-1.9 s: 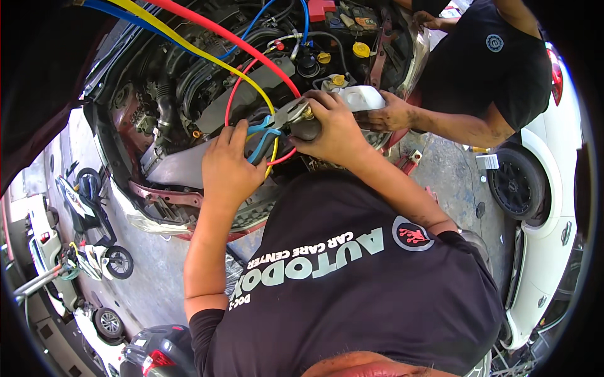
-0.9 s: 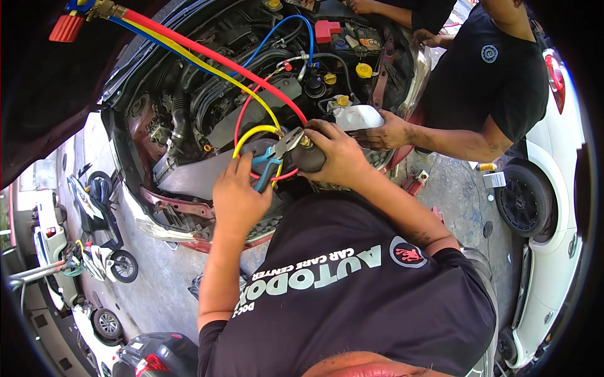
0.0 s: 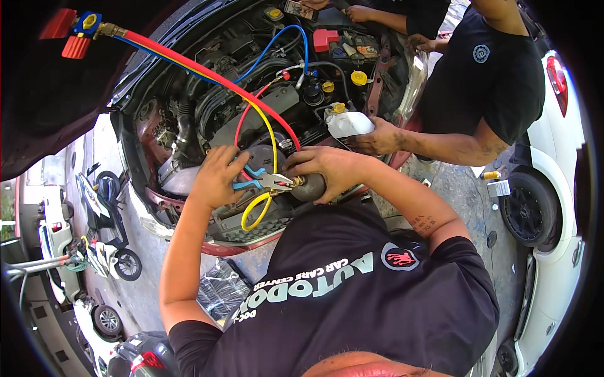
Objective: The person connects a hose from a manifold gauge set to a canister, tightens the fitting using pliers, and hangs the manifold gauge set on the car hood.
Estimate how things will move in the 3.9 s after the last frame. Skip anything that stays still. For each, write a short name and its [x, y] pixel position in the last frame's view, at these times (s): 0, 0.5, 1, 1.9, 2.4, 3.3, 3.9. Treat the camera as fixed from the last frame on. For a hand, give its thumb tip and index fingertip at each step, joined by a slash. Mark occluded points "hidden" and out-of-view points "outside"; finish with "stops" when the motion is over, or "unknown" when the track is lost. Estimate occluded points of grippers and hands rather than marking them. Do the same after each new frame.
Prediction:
blue-handled pliers: [261, 180] [257, 171] [266, 156] [262, 154] [263, 152] [261, 175] [264, 187]
dark metal canister with cord: [308, 186] [301, 172] [299, 159] [300, 159] [295, 158] [304, 183] [297, 186]
left hand: [244, 185]/[247, 153] [238, 198]/[232, 161] [250, 194]/[241, 159] [243, 188]/[236, 154] [247, 193]/[236, 161] [237, 202]/[239, 163] [247, 222]/[239, 183]
right hand: [321, 201]/[291, 178] [306, 187]/[289, 154] [299, 173]/[297, 138] [300, 176]/[295, 140] [294, 177]/[293, 138] [312, 202]/[295, 165] [299, 199]/[294, 164]

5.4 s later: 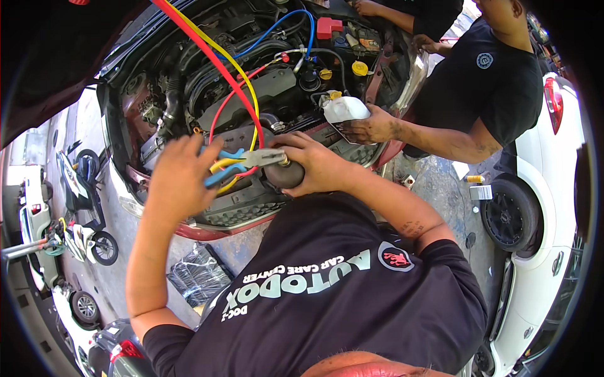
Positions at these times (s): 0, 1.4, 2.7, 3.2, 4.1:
blue-handled pliers: [243, 160] [272, 144] [191, 178] [197, 171] [196, 179]
dark metal canister with cord: [284, 172] [304, 153] [298, 164] [308, 171] [313, 169]
left hand: [211, 184]/[218, 141] [238, 175]/[244, 129] [202, 186]/[188, 184] [211, 179]/[192, 174] [240, 142]/[224, 123]
right hand: [291, 190]/[272, 156] [310, 169]/[293, 133] [307, 180]/[289, 137] [315, 188]/[299, 155] [319, 188]/[302, 152]

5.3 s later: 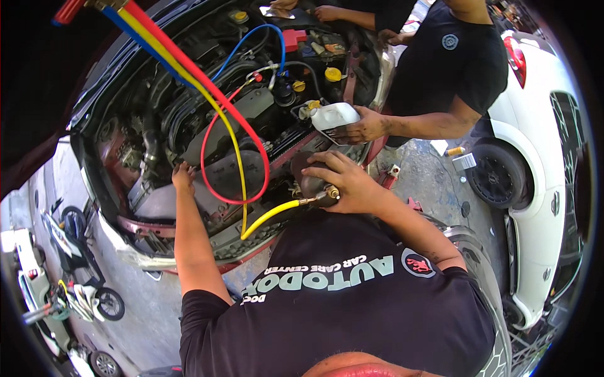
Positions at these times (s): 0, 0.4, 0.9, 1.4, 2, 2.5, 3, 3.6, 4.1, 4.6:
dark metal canister with cord: [314, 179] [312, 184] [306, 179] [302, 180] [302, 179] [302, 178] [301, 177] [301, 176] [301, 174] hidden
right hand: [321, 201]/[307, 172] [313, 205]/[297, 174] [307, 201]/[290, 168] [303, 201]/[286, 169] [302, 200]/[287, 168] [299, 200]/[287, 167] [301, 200]/[287, 165] stops

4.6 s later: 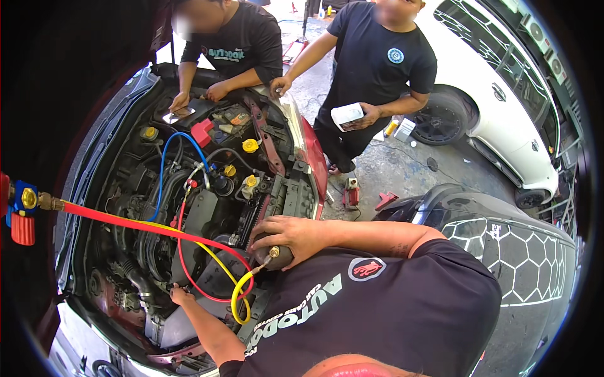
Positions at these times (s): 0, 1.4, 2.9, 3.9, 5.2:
dark metal canister with cord: hidden [268, 256] [256, 186] [208, 220] [253, 259]
yellow hose: [217, 262] [217, 262] [251, 268] [210, 291] [191, 275]
oil dipstick with yellow handle: [176, 287] [137, 324] [130, 316] stops
left hand: [173, 280]/[175, 285] [139, 316]/[129, 319] [197, 160]/[212, 158] [212, 226]/[169, 201] [271, 262]/[224, 245]

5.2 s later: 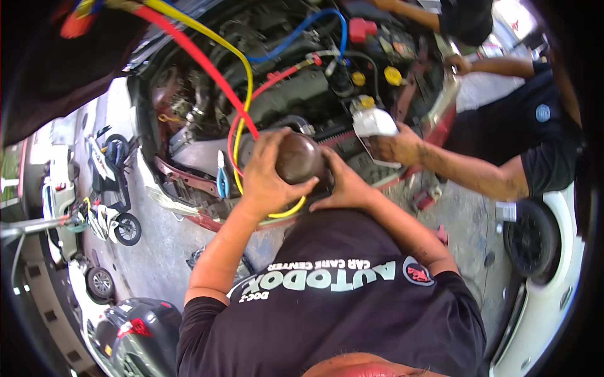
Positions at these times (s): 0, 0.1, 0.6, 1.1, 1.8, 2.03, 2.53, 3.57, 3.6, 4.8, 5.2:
dark metal canister with cord: [302, 162] [308, 148] [375, 76] [341, 76] [310, 97] [346, 76] outside [337, 6] [338, 7] [276, 30] [254, 23]
red and blue manifold gauge set: [83, 13] [83, 13] [83, 13] [83, 13] [83, 13] [83, 13] hidden outside outside outside [77, 16]
yellow hose: [241, 127] [238, 125] [252, 179] [236, 154] [225, 161] [227, 149] [234, 117] [257, 178] [257, 178] [292, 197] [293, 195]
left hand: [311, 180]/[288, 129] [325, 180]/[291, 118] [224, 159]/[217, 144] [228, 5]/[234, 22] outside/[204, 6] [115, 30]/[96, 36] outside [217, 20]/outside [217, 19]/outside [216, 19]/[179, 0] outside/[114, 11]
right hand: [315, 202]/[318, 147] [304, 188]/[320, 133] [351, 130]/[367, 62] [331, 123]/[353, 39] outside/[260, 9] outside unknown

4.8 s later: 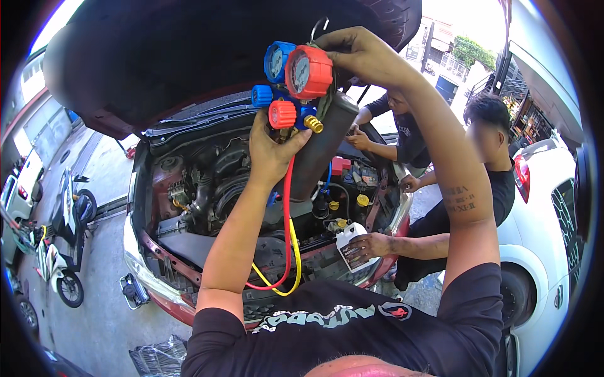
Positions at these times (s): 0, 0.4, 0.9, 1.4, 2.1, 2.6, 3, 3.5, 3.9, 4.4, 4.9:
dark metal canister with cord: [321, 151] [303, 143] [262, 121] [280, 154] stops
red and blue manifold gauge set: [291, 87] [252, 63] [234, 31] [255, 53] [237, 69] hidden hidden hidden hidden hidden hidden
yellow hose: [281, 293] [283, 290] [305, 267] [293, 264] [266, 260] [282, 258] [293, 259] stops
oil dipstick with yellow handle: hidden hidden hidden hidden hidden hidden hidden [176, 201] [176, 201] [163, 197] [156, 226]
left hand: [309, 132]/[286, 107] [288, 92]/[253, 82] [271, 61]/[212, 64] [284, 87]/[224, 84] [274, 122]/[240, 105] [265, 126]/[244, 113] [222, 166]/[212, 156] [214, 258]/[210, 258] [214, 219]/[215, 213] [199, 220]/[192, 217] [130, 226]/[126, 227]
right hand: [317, 64]/[309, 56] [276, 57]/[260, 46] [266, 5]/[251, 17] [285, 25]/[270, 30] [379, 181]/[370, 160] [358, 266]/[351, 261] [339, 274]/[334, 267] [329, 286]/[327, 278] [322, 305]/[323, 297] [334, 334]/[341, 333] [321, 304]/[319, 302]

